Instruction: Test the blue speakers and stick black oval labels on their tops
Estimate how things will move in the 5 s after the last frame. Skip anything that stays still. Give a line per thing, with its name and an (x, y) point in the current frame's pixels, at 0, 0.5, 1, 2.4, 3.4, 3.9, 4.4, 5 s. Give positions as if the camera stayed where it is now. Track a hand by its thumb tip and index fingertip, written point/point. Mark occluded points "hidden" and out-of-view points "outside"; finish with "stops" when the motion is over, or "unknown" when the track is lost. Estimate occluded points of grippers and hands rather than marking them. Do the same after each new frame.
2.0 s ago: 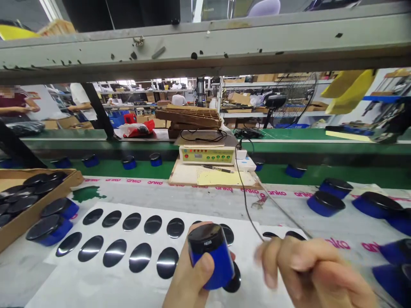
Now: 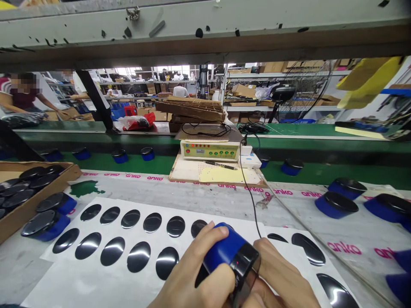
blue speaker with black top: (230, 255) (180, 190) stops
blue speaker with black top: hidden hidden hidden (206, 247) (228, 237) (197, 185) stops
blue speaker with black top: (292, 167) (292, 167) (292, 167) (292, 167) (292, 167) (292, 167) (290, 172) (227, 227)
black test cable with plug: (259, 240) (262, 229) (286, 229) (237, 252) (248, 247) (248, 243) (314, 238) (247, 218)
left hand: (227, 275)/(230, 255) (185, 192)/(184, 177) (304, 158)/(300, 151) (212, 256)/(209, 213) (228, 249)/(244, 212) (260, 175)/(258, 161) (306, 172)/(293, 159) (247, 233)/(232, 199)
right hand: (250, 279)/(250, 293) (264, 231)/(257, 230) (262, 234)/(252, 237) (242, 253)/(256, 281) (251, 253)/(251, 267) (249, 247)/(246, 247) (330, 246)/(303, 242) (258, 223)/(268, 258)

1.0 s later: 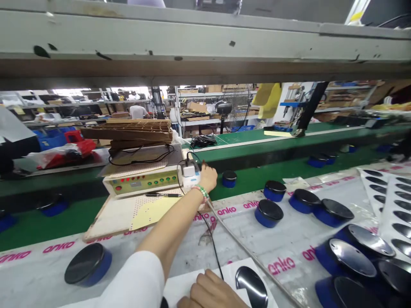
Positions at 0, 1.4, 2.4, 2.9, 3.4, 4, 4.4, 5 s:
blue speaker with black top: hidden outside outside (119, 241) stops
blue speaker with black top: (229, 179) (229, 179) (229, 179) (229, 179) (208, 202) outside outside outside
black test cable with plug: (220, 274) hidden outside outside outside outside outside hidden

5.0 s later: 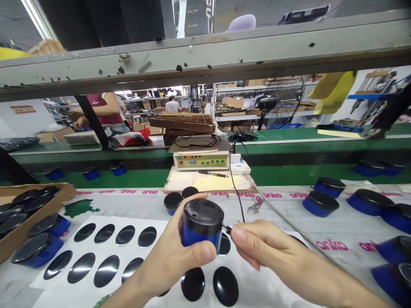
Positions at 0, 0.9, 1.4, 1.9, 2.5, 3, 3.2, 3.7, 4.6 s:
blue speaker with black top: (202, 228) (210, 236) (223, 238) (225, 244) (212, 197) (208, 194) stops
blue speaker with black top: (320, 204) (320, 204) (320, 204) (320, 204) (320, 204) (323, 202) (280, 183) (204, 237) (227, 254)
black test cable with plug: (227, 229) (239, 240) (244, 231) (249, 253) (241, 237) (265, 240) (263, 264) (223, 244) (241, 239)
left hand: (216, 243)/(206, 198) (227, 260)/(209, 203) (230, 262)/(247, 246) (215, 256)/(246, 270) (218, 203)/(218, 187) (355, 210)/(335, 194) (296, 175)/(293, 180) (205, 226)/(206, 205) (236, 278)/(241, 287)
right hand: (231, 228)/(258, 268) (241, 246)/(263, 276) (242, 244)/(236, 252) (245, 257)/(245, 273) (243, 238)/(241, 241) (241, 266)/(238, 261) (269, 264)/(259, 266) (227, 252)/(237, 273) (241, 253)/(237, 265)

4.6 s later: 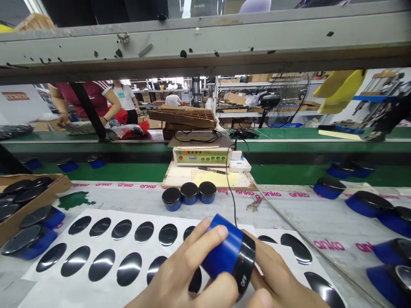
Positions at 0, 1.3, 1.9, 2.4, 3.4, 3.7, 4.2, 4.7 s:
blue speaker with black top: (228, 254) (204, 205) stops
blue speaker with black top: (329, 187) (329, 187) (241, 196) (216, 222) (236, 238) (228, 240) (227, 203) (226, 202)
black test cable with plug: (244, 240) (268, 237) (297, 221) (245, 224) (258, 249) (249, 247) (253, 237) hidden
left hand: (239, 282)/(243, 291) (331, 195)/(326, 171) (252, 172)/(254, 182) (232, 216)/(219, 202) (240, 254)/(256, 263) (224, 238)/(233, 207) (248, 203)/(253, 188) (403, 196)/(387, 188)
right hand: (243, 254)/(239, 266) (240, 257)/(246, 258) (306, 225)/(286, 220) (249, 228)/(259, 251) (260, 254)/(257, 270) (260, 251)/(253, 253) (250, 240)/(255, 240) unknown

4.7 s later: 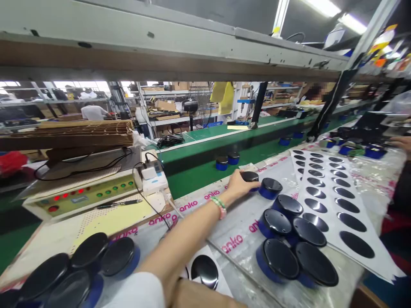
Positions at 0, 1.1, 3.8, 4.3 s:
blue speaker with black top: (249, 180) outside outside outside

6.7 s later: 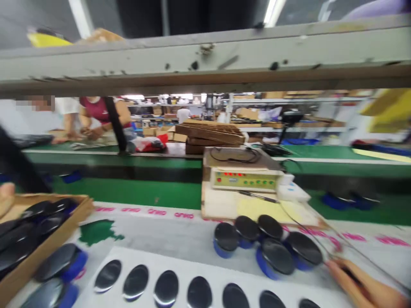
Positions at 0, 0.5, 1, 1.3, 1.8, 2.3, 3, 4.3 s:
blue speaker with black top: (337, 199) (337, 199) outside outside outside outside outside outside
blue speaker with black top: (365, 200) (365, 200) (365, 200) (365, 200) (365, 200) (365, 200) (365, 200) (384, 200)

